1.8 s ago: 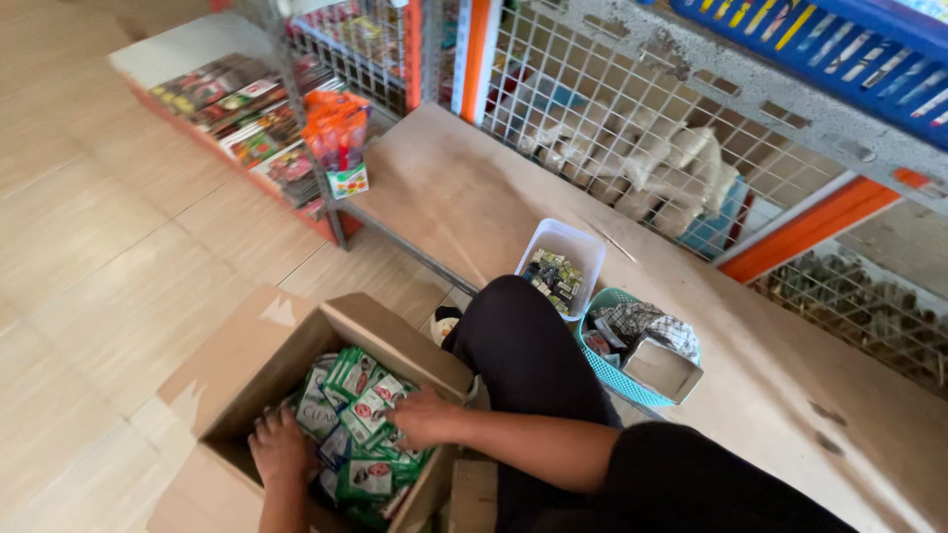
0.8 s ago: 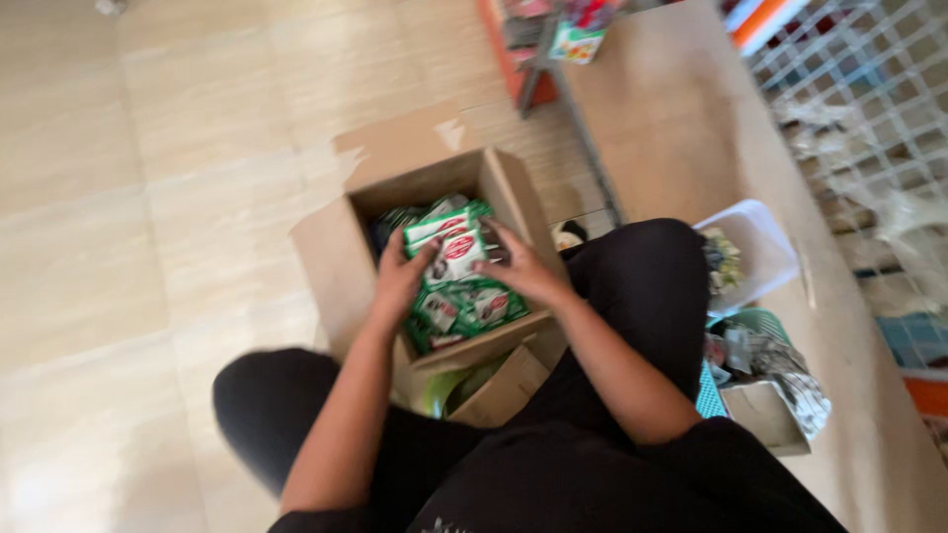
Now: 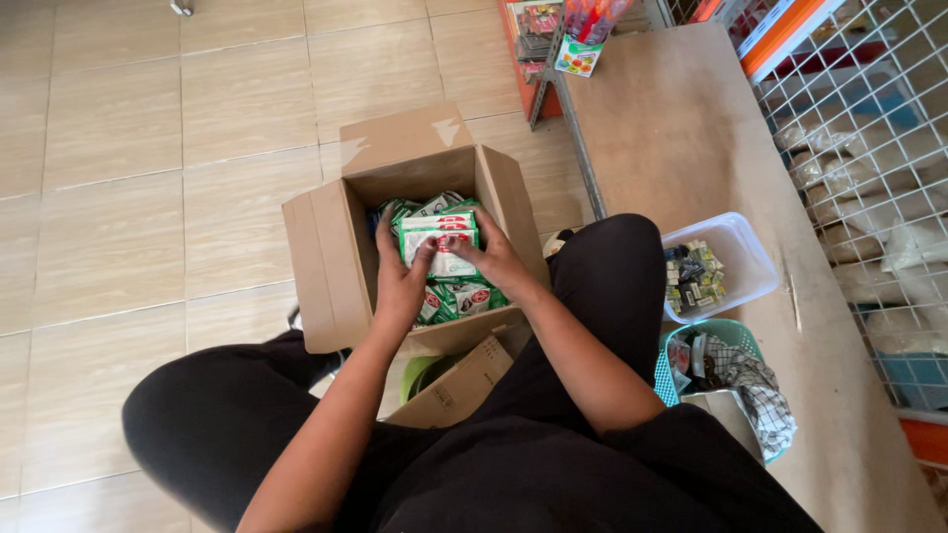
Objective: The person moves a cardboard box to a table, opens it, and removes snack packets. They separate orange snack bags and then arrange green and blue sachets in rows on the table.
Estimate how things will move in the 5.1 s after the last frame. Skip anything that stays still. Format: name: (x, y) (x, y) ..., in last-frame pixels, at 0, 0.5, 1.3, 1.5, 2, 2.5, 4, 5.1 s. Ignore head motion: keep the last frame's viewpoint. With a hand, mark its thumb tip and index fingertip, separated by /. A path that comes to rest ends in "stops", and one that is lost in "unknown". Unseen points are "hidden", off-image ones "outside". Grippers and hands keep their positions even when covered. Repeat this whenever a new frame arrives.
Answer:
open cardboard box: (427, 252) (427, 252) (430, 248) (433, 246) (445, 245) (456, 225) (440, 200) (440, 200)
green and white sachet strip: (440, 244) (490, 223) (494, 207) (495, 206) (484, 183) (498, 177) (501, 264) (509, 305)
left hand: (431, 242)/(391, 206) (434, 213)/(417, 188) (396, 220)/(340, 218) (380, 228)/(355, 242) (388, 224)/(381, 241) (415, 193)/(404, 206) (478, 254)/(490, 235) (501, 308)/(503, 272)
right hand: (446, 244)/(453, 211) (492, 237)/(512, 201) (490, 220)/(522, 191) (493, 217)/(525, 188) (484, 202)/(514, 167) (493, 192)/(527, 169) (503, 289)/(538, 246) (505, 324)/(528, 286)

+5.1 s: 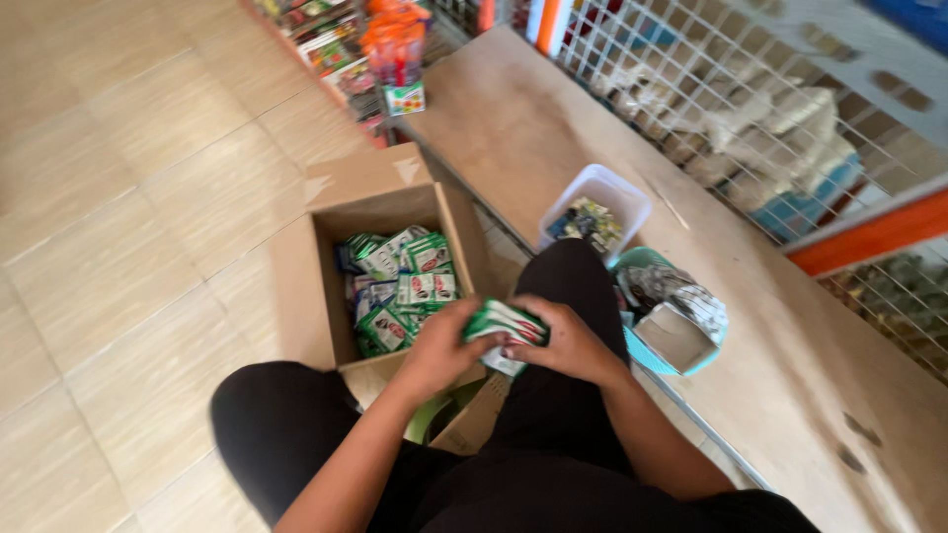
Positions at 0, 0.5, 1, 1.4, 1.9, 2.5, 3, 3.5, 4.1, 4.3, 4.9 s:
green and white sachet strip: (504, 333) (468, 205) (443, 121) (432, 97) (383, 138) (384, 217) (390, 194) (409, 213) (376, 220) (385, 210) (411, 207)
left hand: (498, 339)/(483, 307) (397, 248)/(391, 244) (377, 282)/(362, 269) (378, 287)/(365, 274) (355, 214)/(373, 210) (361, 202)/(382, 203) (347, 204)/(351, 207) (407, 243)/(380, 202) (348, 215)/(368, 212) (360, 218)/(379, 213) (395, 234)/(411, 230)
right hand: (510, 351)/(511, 309) (477, 217)/(487, 198) (451, 126)/(449, 104) (440, 112)/(447, 78) (390, 148)/(400, 118) (405, 199)/(399, 199) (445, 150)/(443, 154) (428, 191)/(421, 191) (427, 220)/(412, 219) (401, 209)/(397, 170) (418, 191)/(413, 181)

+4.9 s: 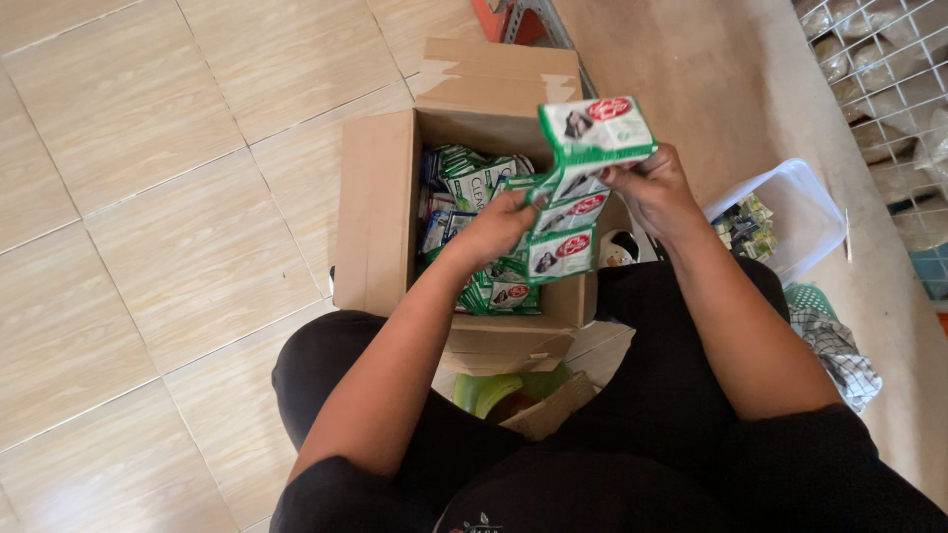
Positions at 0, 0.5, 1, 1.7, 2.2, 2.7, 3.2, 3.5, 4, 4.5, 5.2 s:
green and white sachet strip: (578, 185) (529, 178) (541, 180) (621, 181) (566, 192) (607, 154) (673, 101) (715, 46) outside outside (682, 3)
left hand: (542, 206)/(557, 203) (505, 171)/(524, 166) (513, 161)/(533, 160) (546, 233)/(553, 222) (512, 186)/(515, 180) (517, 171)/(520, 158) (573, 128)/(568, 123) (629, 73)/(615, 68) (643, 50)/(624, 6) (503, 219)/(507, 207) (458, 184)/(442, 181)
right hand: (605, 175)/(604, 161) (556, 199)/(568, 132) (562, 176)/(556, 168) (741, 90)/(724, 79) (613, 137)/(607, 124) (674, 120)/(674, 108) (737, 79)/(748, 69) (772, 26)/(793, 9) (680, 12)/outside (589, 54)/(603, 22) (526, 119)/(527, 109)

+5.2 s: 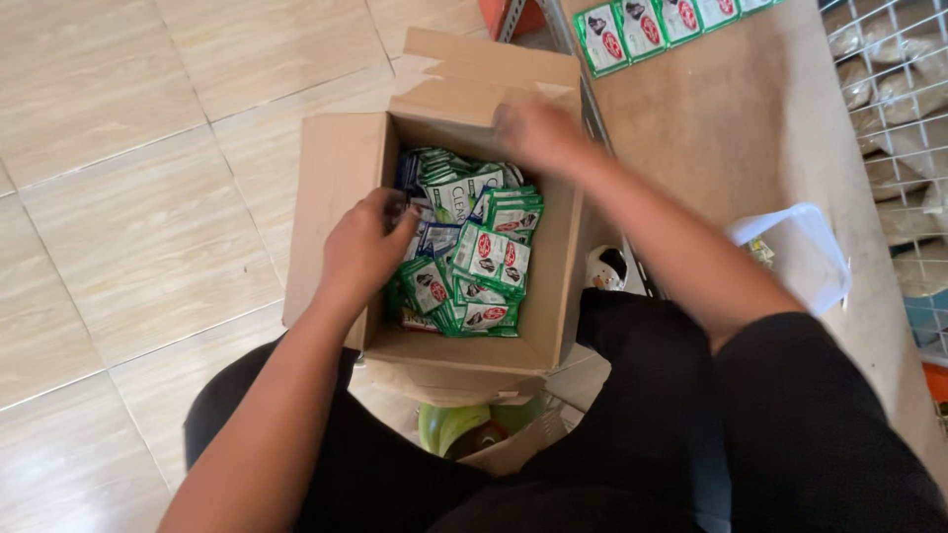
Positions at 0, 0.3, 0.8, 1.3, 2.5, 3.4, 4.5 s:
green and white sachet strip: (512, 212) (508, 214) (501, 218) (514, 263) (546, 289) (544, 244) (465, 194)
left hand: (415, 216)/(400, 208) (425, 218)/(405, 208) (435, 228)/(415, 211) (500, 262)/(497, 228) (534, 295)/(542, 276) (525, 270)/(532, 244) (266, 172)/(260, 150)
right hand: (506, 135)/(509, 123) (483, 179)/(480, 158) (504, 227)/(502, 208) (534, 214)/(528, 204) (594, 211)/(580, 205) (571, 214)/(566, 192) (659, 210)/(650, 179)

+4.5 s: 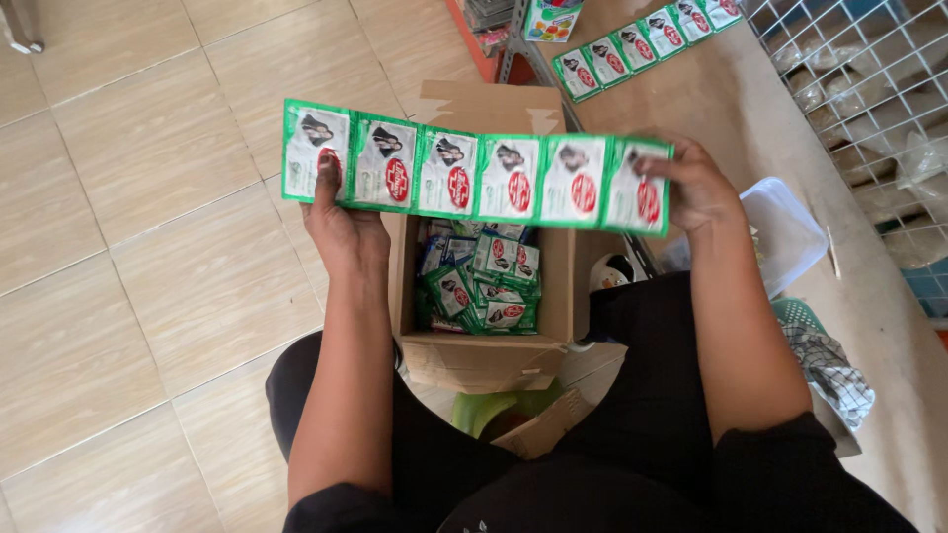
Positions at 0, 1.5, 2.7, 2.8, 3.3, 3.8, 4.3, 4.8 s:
green and white sachet strip: (477, 172) (571, 127) (469, 213) (470, 202) (518, 190) (559, 170) (552, 245) (565, 251)
left hand: (325, 163)/(318, 150) (430, 177)/(438, 155) (314, 154)/(320, 144) (308, 157)/(312, 148) (380, 162)/(385, 159) (425, 171)/(426, 164) (536, 228)/(513, 188) (536, 224)/(537, 210)
right hand: (637, 167)/(626, 145) (662, 135)/(679, 113) (607, 237)/(590, 219) (624, 209)/(609, 188) (665, 135)/(660, 110) (646, 132)/(649, 125) (556, 221)/(555, 214) (553, 203)/(555, 178)

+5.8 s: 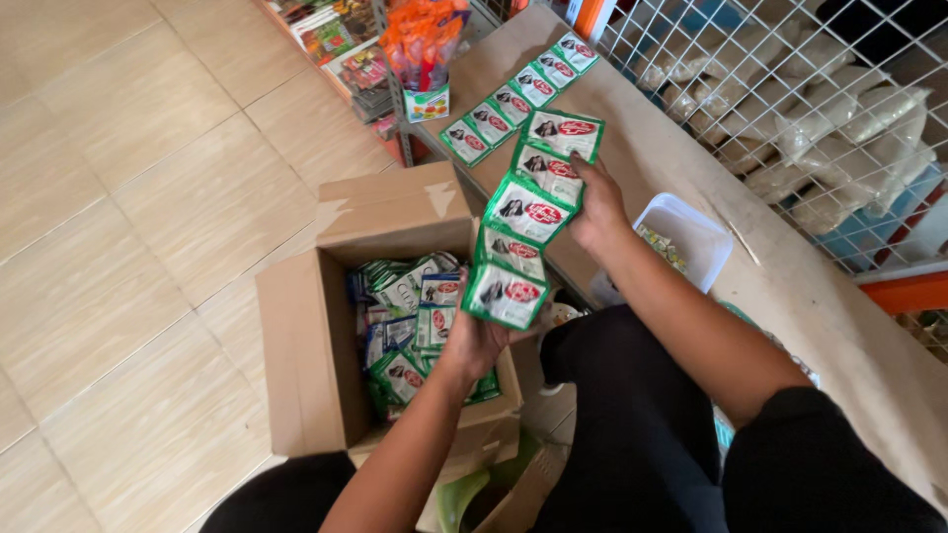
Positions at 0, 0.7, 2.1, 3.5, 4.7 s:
green and white sachet strip: (530, 216) (570, 116) (547, 136) stops
green and white sachet strip: (440, 326) (440, 326) (426, 328) (412, 295) (482, 309)
left hand: (465, 281)/(515, 275) (514, 169)/(516, 171) (338, 325)/(328, 315) (424, 334)/(391, 273) (457, 364)/(466, 344)
right hand: (573, 159)/(566, 142) (608, 102)/(624, 91) (436, 348)/(431, 315) (445, 291)/(415, 263) (529, 197)/(517, 185)

